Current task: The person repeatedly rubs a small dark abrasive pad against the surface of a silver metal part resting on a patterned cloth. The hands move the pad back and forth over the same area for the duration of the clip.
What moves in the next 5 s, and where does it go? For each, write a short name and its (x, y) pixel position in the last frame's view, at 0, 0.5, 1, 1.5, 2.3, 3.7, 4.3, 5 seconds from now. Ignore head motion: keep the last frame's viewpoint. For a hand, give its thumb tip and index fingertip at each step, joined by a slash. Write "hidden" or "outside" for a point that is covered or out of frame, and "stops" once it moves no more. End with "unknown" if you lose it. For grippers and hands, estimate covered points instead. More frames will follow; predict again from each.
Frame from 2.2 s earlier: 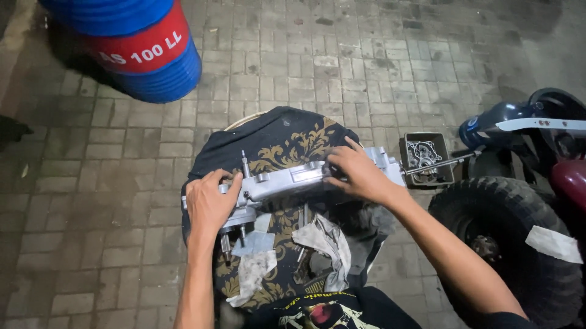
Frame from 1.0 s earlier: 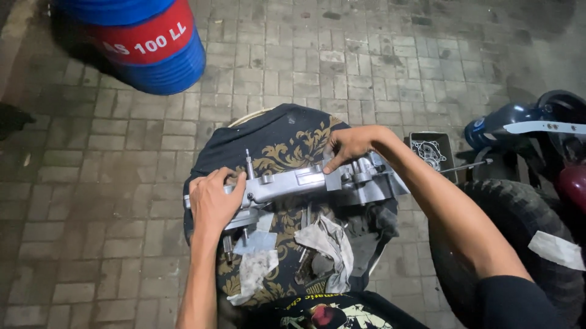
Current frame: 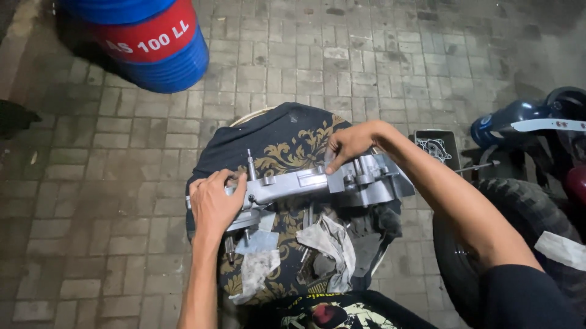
small dark gray abrasive pad: (332, 172) (331, 167) (333, 168) (332, 169) (330, 172) (353, 174) (343, 159) (340, 172)
right hand: (328, 173)/(334, 173) (325, 166)/(333, 171) (328, 166)/(335, 169) (328, 173)/(335, 170) (329, 191)/(325, 164) (343, 179)/(355, 166) (335, 167)/(340, 148) (332, 177)/(341, 162)

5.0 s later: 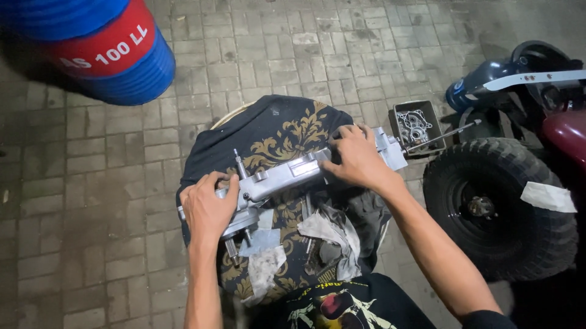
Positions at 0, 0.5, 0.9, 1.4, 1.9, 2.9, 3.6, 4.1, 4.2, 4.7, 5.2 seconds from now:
small dark gray abrasive pad: (331, 158) (331, 156) (330, 151) (329, 147) (329, 149) (330, 160) (330, 148) (328, 149) (330, 148) (331, 131) (344, 113)
left hand: (235, 175)/(230, 182) (232, 175)/(226, 187) (232, 176)/(226, 192) stops
right hand: (325, 165)/(331, 149) (325, 159)/(328, 145) (325, 158)/(328, 147) (323, 148)/(326, 140) (324, 150)/(327, 146) (325, 157)/(325, 151) (323, 157)/(327, 137) (323, 160)/(328, 144) (323, 162)/(327, 146) (324, 140)/(326, 123) (339, 123)/(331, 117)

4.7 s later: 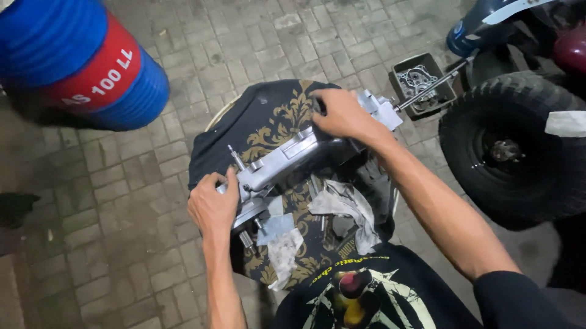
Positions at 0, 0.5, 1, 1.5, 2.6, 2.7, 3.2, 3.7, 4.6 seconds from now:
small dark gray abrasive pad: (317, 105) (322, 83) (308, 108) (306, 117) (313, 108) (310, 106) (315, 109) (310, 118) (313, 111)
right hand: (311, 115)/(311, 98) (318, 94)/(310, 90) (310, 117)/(306, 117) (312, 130)/(312, 120) (315, 124)/(309, 112) (311, 125)/(308, 115) (313, 124)/(314, 115) (308, 131)/(309, 121) (312, 130)/(311, 119)

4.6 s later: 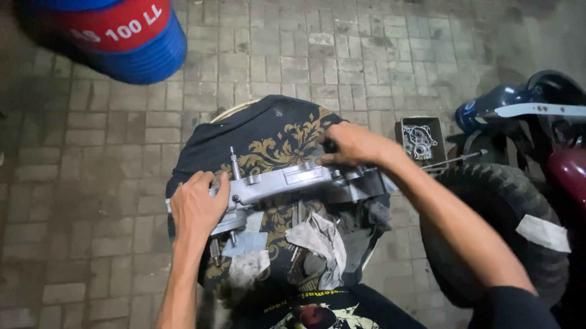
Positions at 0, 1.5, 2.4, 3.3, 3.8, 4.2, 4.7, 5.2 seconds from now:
silver metal engine casing: (286, 181) (284, 180) (281, 182) (283, 183) (284, 183) (285, 189) (290, 206) (291, 204)
small dark gray abrasive pad: (325, 146) (328, 152) (319, 157) (316, 158) (339, 145) (338, 142) (353, 166) (350, 187)
left hand: (223, 175)/(216, 190) (223, 175)/(216, 190) (223, 175)/(216, 189) (222, 176)/(216, 191) (222, 179)/(214, 190) (225, 188)/(215, 202) (228, 209)/(219, 222) (226, 208)/(219, 221)
right hand: (318, 164)/(320, 153) (327, 166)/(334, 152) (316, 167)/(315, 157) (312, 167)/(313, 163) (335, 150)/(338, 149) (333, 147)/(333, 145) (344, 177)/(341, 168) (345, 199)/(350, 189)

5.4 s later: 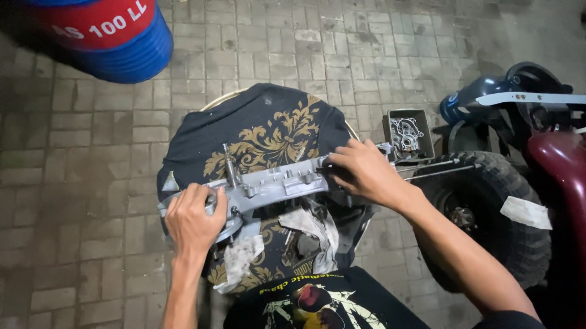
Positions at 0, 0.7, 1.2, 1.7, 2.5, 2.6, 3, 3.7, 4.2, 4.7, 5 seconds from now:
small dark gray abrasive pad: (335, 167) (323, 156) (316, 148) (327, 151) (334, 143) (326, 146) (343, 135) (326, 155) (337, 153) (326, 154) (333, 148)
left hand: (219, 188)/(212, 202) (218, 178)/(210, 190) (217, 174)/(209, 186) (217, 180)/(209, 192) (215, 179)/(207, 192) (217, 179)/(209, 192) (216, 180)/(210, 193) (216, 179)/(209, 191) (217, 186)/(209, 197) stops
right hand: (336, 182)/(335, 170) (321, 166)/(318, 154) (317, 157)/(315, 145) (323, 164)/(319, 151) (332, 153)/(332, 135) (324, 159)/(328, 143) (348, 139)/(349, 141) (326, 169)/(325, 156) (341, 169)/(345, 160) (325, 171)/(332, 161) (331, 169)/(339, 165)

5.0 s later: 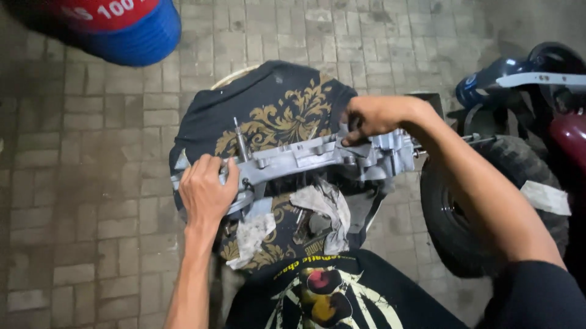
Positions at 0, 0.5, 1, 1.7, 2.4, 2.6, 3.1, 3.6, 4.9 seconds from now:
small dark gray abrasive pad: (348, 125) (342, 123) (324, 120) (323, 124) (327, 131) (324, 133) (321, 133) (326, 144) (325, 140)
right hand: (346, 147)/(354, 143) (336, 134)/(338, 126) (322, 139)/(316, 129) (325, 130)/(323, 130) (332, 136)/(323, 131) (327, 138)/(321, 134) (322, 146)/(311, 136) (330, 155)/(326, 150) (325, 148)/(323, 146)

